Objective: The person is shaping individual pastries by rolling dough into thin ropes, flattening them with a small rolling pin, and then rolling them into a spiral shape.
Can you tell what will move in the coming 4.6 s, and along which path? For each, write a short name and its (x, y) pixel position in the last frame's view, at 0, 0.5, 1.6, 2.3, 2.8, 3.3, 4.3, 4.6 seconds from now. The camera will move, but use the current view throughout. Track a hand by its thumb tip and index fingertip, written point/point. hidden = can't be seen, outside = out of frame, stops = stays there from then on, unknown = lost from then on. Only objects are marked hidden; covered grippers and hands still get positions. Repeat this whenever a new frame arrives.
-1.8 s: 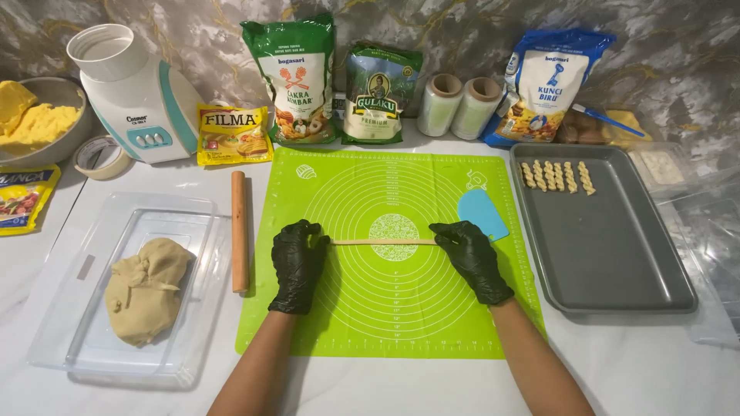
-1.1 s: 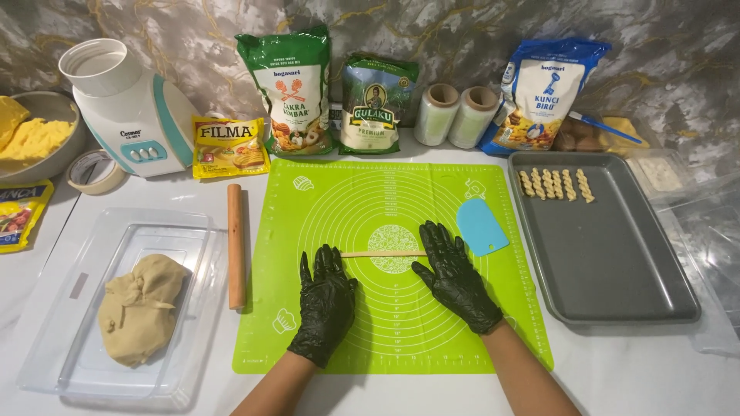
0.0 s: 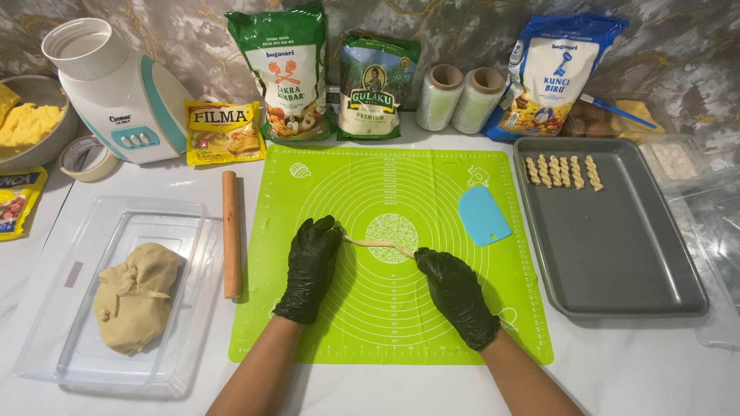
thin dough strip: (380, 244) (380, 244) (366, 249) (369, 253) (386, 243) (390, 240) (384, 251) (386, 254)
left hand: (339, 243)/(343, 231) (337, 252)/(344, 225) (327, 238)/(338, 211) (337, 228)/(348, 205) (339, 227)/(341, 217) (334, 248)/(346, 221) (345, 231)/(345, 223) (342, 229)/(344, 225)
right hand: (424, 275)/(422, 254) (412, 285)/(404, 253) (415, 303)/(398, 283) (397, 298)/(391, 281) (447, 256)/(432, 237) (446, 259)/(434, 233) (433, 285)/(424, 267) (426, 287)/(418, 262)

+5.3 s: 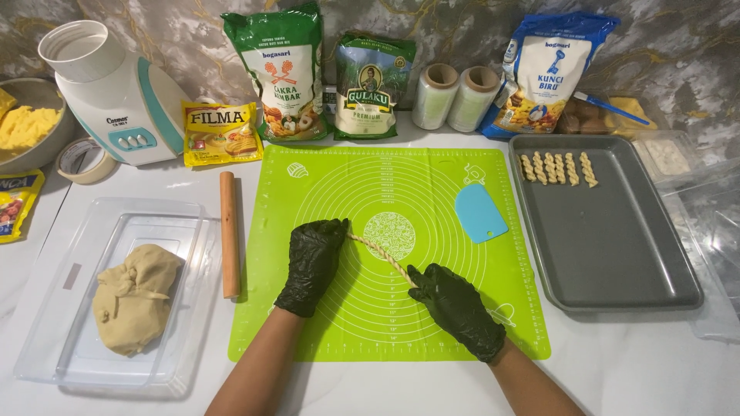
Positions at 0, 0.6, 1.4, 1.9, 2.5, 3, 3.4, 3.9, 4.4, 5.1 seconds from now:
thin dough strip: (386, 255) (391, 240) (387, 243) (386, 244) (390, 248) (390, 246) (389, 243) (388, 244) (389, 248) (387, 250)
right hand: (411, 298)/(408, 273) (446, 247)/(437, 237) (439, 271)/(425, 250) (435, 274)/(421, 250) (433, 276)/(423, 254) (432, 274)/(421, 259) (446, 252)/(428, 232) (432, 276)/(428, 245) (434, 277)/(429, 258) (437, 271)/(425, 254)

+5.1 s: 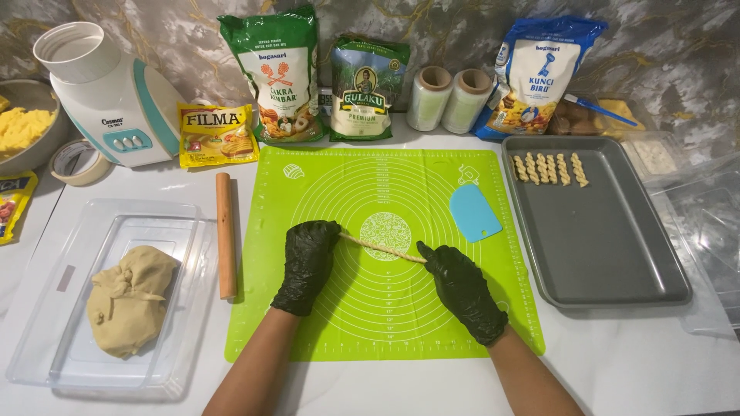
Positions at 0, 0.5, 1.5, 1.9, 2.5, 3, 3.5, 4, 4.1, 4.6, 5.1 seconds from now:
right hand: (432, 270)/(420, 253) (436, 261)/(422, 239) (431, 273)/(425, 256) (434, 273)/(425, 256) (429, 263)/(430, 245) (428, 287)/(420, 260) (426, 277)/(430, 250) (417, 284)/(421, 271) (418, 284)/(421, 269) (439, 256)/(428, 238) (428, 279)/(424, 253)

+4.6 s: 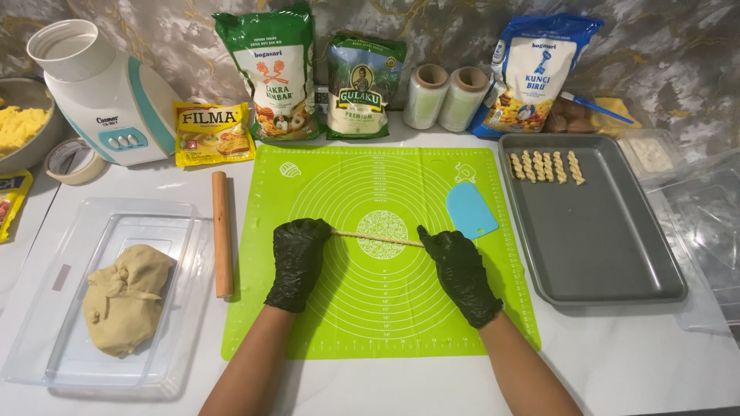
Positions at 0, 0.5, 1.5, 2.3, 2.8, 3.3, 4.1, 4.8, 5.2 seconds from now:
thin dough strip: (378, 238) (376, 243) (381, 251) (381, 233) (381, 239) (383, 241) (387, 245) (395, 247) (402, 234)
left hand: (329, 224)/(334, 224) (327, 226)/(328, 220) (328, 233)/(332, 230) (358, 215)/(364, 201) (359, 226)/(365, 208) (371, 233)/(376, 213) (387, 229)/(394, 219) (403, 223)/(399, 217) (392, 222)/(397, 240)
right hand: (436, 254)/(426, 237) (425, 277)/(421, 251) (432, 263)/(429, 251) (423, 215)/(415, 202) (413, 225)/(402, 214) (403, 234)/(393, 226) (398, 236)/(388, 223) (406, 235)/(397, 221) (406, 227)/(397, 210)

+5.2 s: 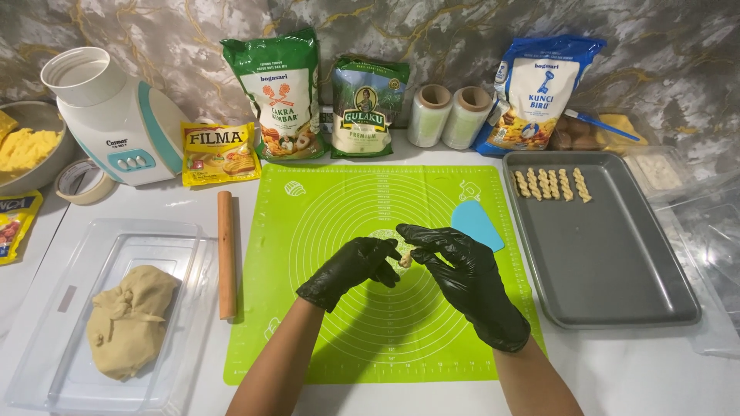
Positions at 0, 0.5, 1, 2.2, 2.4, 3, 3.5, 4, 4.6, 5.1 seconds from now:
thin dough strip: (406, 260) (406, 259) (405, 245) (396, 234) (388, 236) (391, 244) (397, 241) (401, 239) (410, 243) (410, 243)
blue plastic dough scraper: (476, 225) (476, 225) (476, 225) (476, 225) (476, 225) (476, 225) (476, 225) (476, 225) (471, 222) (466, 236)
left hand: (396, 244)/(401, 262) (403, 244)/(409, 250) (389, 237)/(398, 236) (377, 234)/(385, 224) (377, 240)/(381, 223) (373, 244)/(380, 242) (392, 244)/(403, 235) (398, 246)/(406, 224) (376, 252)/(411, 240) (374, 252)/(411, 240)
right hand: (410, 252)/(401, 236) (408, 255)/(401, 242) (430, 252)/(415, 240) (414, 231)/(411, 221) (407, 226)/(406, 224) (406, 239)/(403, 232) (406, 244)/(404, 238) (408, 238)/(409, 236) (443, 226)/(494, 193) (443, 241)/(487, 202)

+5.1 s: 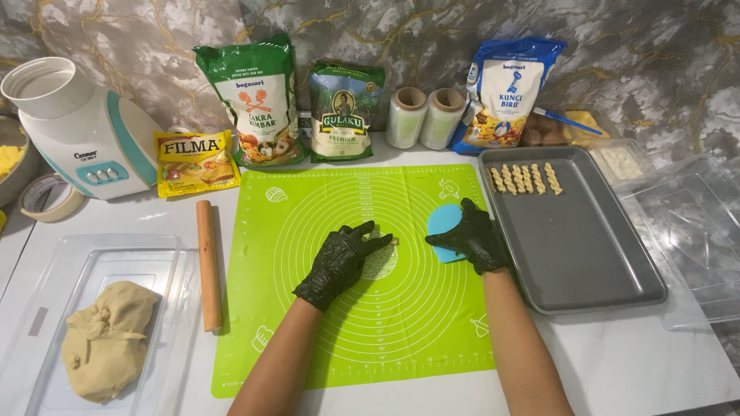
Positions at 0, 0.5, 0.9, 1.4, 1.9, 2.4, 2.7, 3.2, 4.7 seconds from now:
thin dough strip: (394, 242) (384, 242) (376, 243) (368, 244) (365, 244) (371, 244) (373, 243) (367, 242) (561, 186)
blue plastic dough scraper: (447, 231) (402, 232) (393, 235) (391, 234) (386, 232) (413, 231) (441, 222) (447, 222) (447, 222)
left hand: (359, 253)/(395, 238) (359, 251)/(389, 237) (361, 249)/(378, 219) (356, 247)/(357, 227) (356, 247)/(359, 228) (354, 247)/(358, 231) (357, 247)/(360, 232) (361, 245)/(363, 231) (558, 168)/(555, 174)
right hand: (426, 238)/(465, 198) (389, 229)/(408, 189) (387, 237)/(402, 198) (383, 234)/(389, 197) (379, 229)/(388, 210) (397, 230)/(416, 193) (425, 218)/(447, 190) (383, 246)/(379, 238) (573, 196)/(578, 188)

